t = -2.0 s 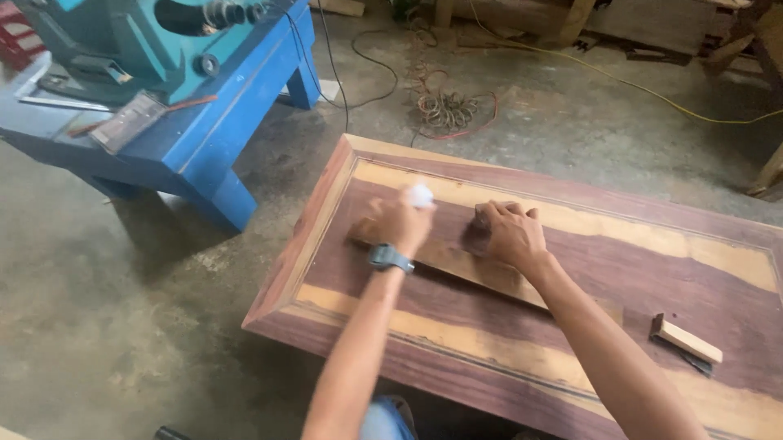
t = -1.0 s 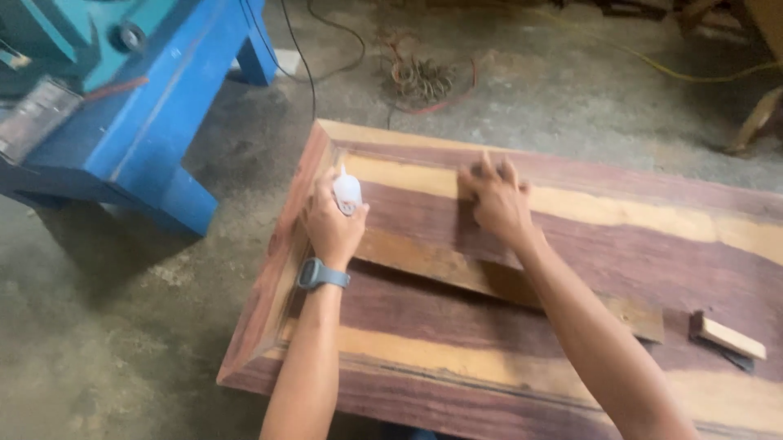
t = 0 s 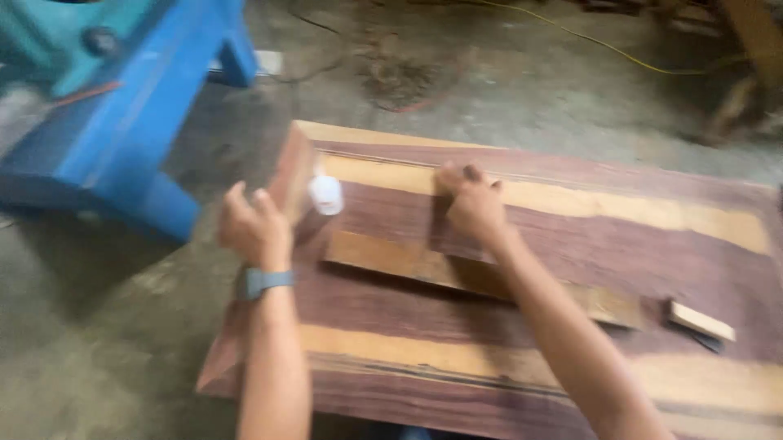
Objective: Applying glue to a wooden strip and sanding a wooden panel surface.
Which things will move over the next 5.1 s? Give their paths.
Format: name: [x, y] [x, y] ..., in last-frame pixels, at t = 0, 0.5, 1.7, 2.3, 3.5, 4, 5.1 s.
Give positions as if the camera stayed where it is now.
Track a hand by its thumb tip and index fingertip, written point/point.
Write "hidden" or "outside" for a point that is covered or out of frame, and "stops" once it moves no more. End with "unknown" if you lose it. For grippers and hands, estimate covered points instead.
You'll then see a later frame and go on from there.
folded brown sandpaper: [462, 177] [447, 188] [455, 192] [450, 161] [454, 160] [461, 211] [461, 211]
left hand: [258, 194]/[240, 183] [269, 208]/[256, 215] [277, 208]/[262, 214] [277, 208]/[261, 214] [268, 211]/[259, 214] [259, 209]/[248, 206] [259, 208]/[244, 209]
right hand: [455, 210]/[439, 184] [440, 217]/[427, 186] [463, 224]/[433, 194] [446, 184]/[431, 158] [444, 173]/[433, 152] [634, 221]/[635, 178] [719, 215]/[727, 197]

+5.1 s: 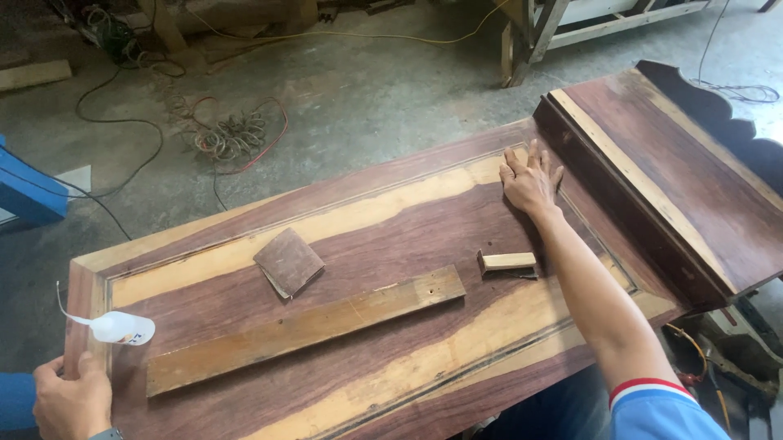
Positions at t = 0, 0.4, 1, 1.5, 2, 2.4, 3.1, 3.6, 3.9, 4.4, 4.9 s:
folded brown sandpaper: [289, 263] [289, 263] [289, 263] [274, 237] [274, 221] [262, 248] [270, 244] [244, 235] [266, 237] [247, 231] [250, 234]
left hand: [84, 356]/[66, 365] [91, 352]/[71, 364] [95, 353]/[82, 357] [95, 352]/[81, 356] [95, 350]/[78, 356] [97, 348]/[83, 355] [99, 347]/[82, 355] [94, 351]/[80, 357] [99, 348]/[81, 356] [94, 348]/[77, 357] [93, 349]/[75, 357]
right hand: [502, 166]/[505, 148] [503, 164]/[500, 149] [362, 277]/[302, 247] [278, 253]/[257, 222] [291, 238]/[264, 214] [276, 253]/[251, 241] [288, 249]/[263, 236] [262, 236]/[232, 233] [284, 237]/[243, 230] [261, 233]/[235, 216] [265, 240]/[234, 219]

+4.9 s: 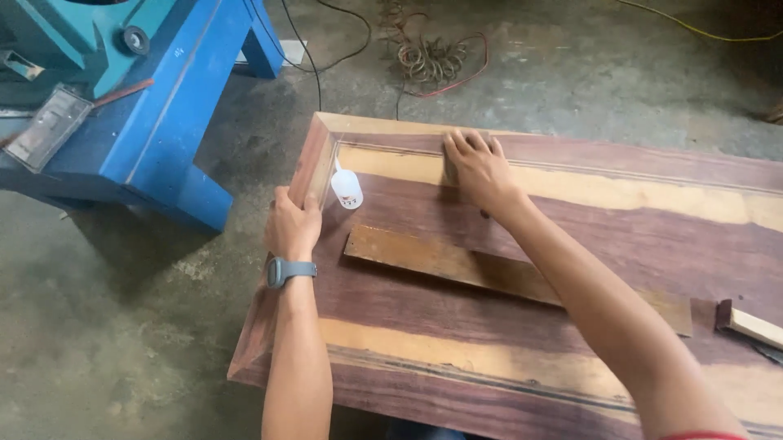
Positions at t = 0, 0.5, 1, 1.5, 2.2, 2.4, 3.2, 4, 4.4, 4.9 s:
folded brown sandpaper: [454, 159] [467, 183] [466, 188] [466, 167] [464, 196] [486, 223] [432, 162] [431, 156] [448, 224] [438, 204]
left hand: [309, 194]/[292, 193] [310, 195]/[293, 194] [309, 194]/[291, 193] [311, 194]/[292, 192] [327, 203]/[321, 187] [477, 257]/[502, 209] [452, 173]/[462, 150] [450, 163]/[452, 149] [451, 236]/[464, 225] [448, 229]/[466, 209]
right hand: [464, 171]/[447, 138] [486, 199]/[457, 165] [483, 207]/[463, 175] [487, 185]/[455, 145] [486, 221]/[463, 176] [502, 244]/[483, 195] [559, 235]/[564, 191] [556, 231]/[556, 196] stops

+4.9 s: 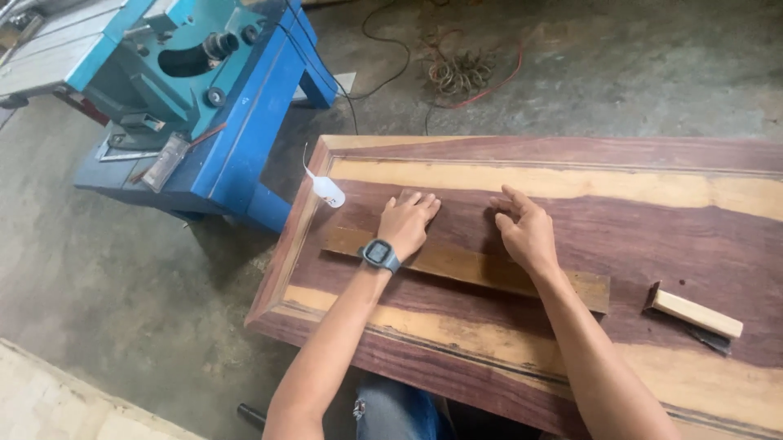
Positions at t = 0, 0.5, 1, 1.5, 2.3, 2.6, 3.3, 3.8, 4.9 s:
folded brown sandpaper: [410, 200] [411, 217] [411, 197] [411, 195] [412, 199] [413, 186] [415, 204] [413, 203] [422, 213]
long flat wooden strip: [462, 265] [462, 265] [462, 265] [462, 265] [462, 265] [462, 265] [462, 265] [459, 290] [456, 315]
left hand: [417, 221]/[437, 204] [417, 240]/[436, 218] [423, 219]/[438, 197] [420, 220]/[435, 199] [416, 223]/[438, 198] [415, 210]/[436, 188] [419, 229]/[436, 211] [418, 224]/[438, 203] [430, 241]/[446, 212]
right hand: [497, 220]/[500, 186] [496, 223]/[499, 188] [494, 224]/[498, 188] [486, 231]/[475, 211] [490, 220]/[486, 194] [493, 222]/[489, 195] [490, 223]/[486, 196] [447, 319]/[452, 281] [442, 343]/[443, 302]

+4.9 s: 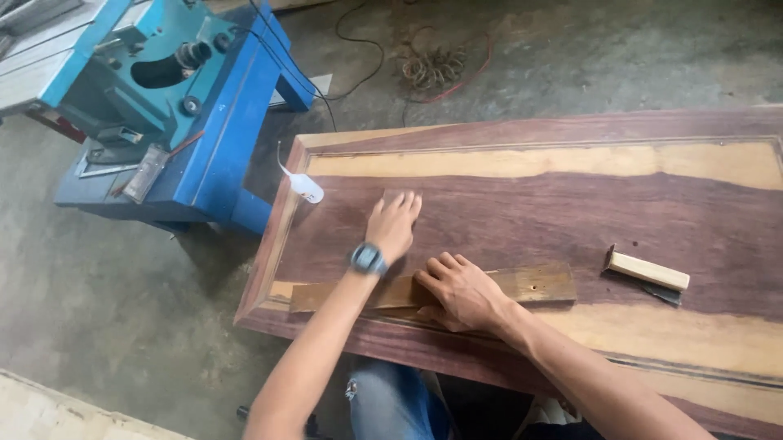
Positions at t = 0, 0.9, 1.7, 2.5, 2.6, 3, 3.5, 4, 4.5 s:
folded brown sandpaper: [398, 200] [396, 199] [391, 181] [391, 180] [392, 180] [390, 178] [385, 192] [308, 263] [346, 211]
long flat wooden strip: [433, 292] [430, 291] [417, 292] stops
left hand: [407, 226]/[420, 198] [408, 224]/[419, 195] [396, 205]/[413, 178] [398, 203]/[414, 175] [399, 203]/[414, 175] [398, 202]/[414, 175] [390, 211]/[406, 183] [304, 272]/[309, 253] [321, 211]/[317, 205]
right hand: [421, 319]/[420, 280] [423, 318]/[421, 279] [444, 265]/[446, 232] [606, 150]/[654, 132] [572, 161]/[588, 134] [541, 141]/[554, 126] [418, 161]/[424, 136] [329, 175]/[326, 154] [354, 200]/[357, 194]

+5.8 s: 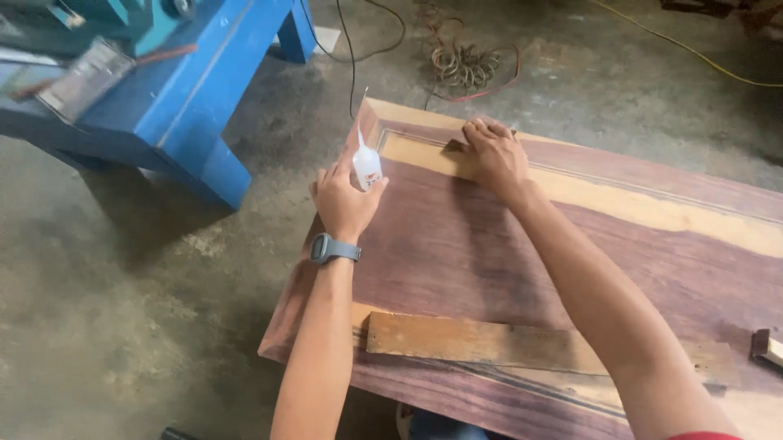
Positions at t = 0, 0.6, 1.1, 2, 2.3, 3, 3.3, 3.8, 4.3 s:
folded brown sandpaper: [470, 144] [475, 159] [488, 162] [465, 142] [466, 173] [464, 168] [473, 137] [476, 148] [490, 162]
left hand: [385, 181]/[354, 148] [388, 188]/[358, 154] [335, 178]/[329, 160] [345, 175]/[334, 173] [354, 183]/[341, 165] [354, 180]/[345, 167] [352, 182]/[342, 162] [342, 175]/[340, 173] [337, 179]/[333, 177]
right hand: [457, 144]/[460, 126] [459, 173]/[450, 159] [469, 180]/[471, 149] [448, 157]/[446, 139] [456, 193]/[445, 168] [446, 191]/[442, 164] [447, 154]/[452, 128] [446, 169]/[454, 140] [465, 189]/[460, 166]

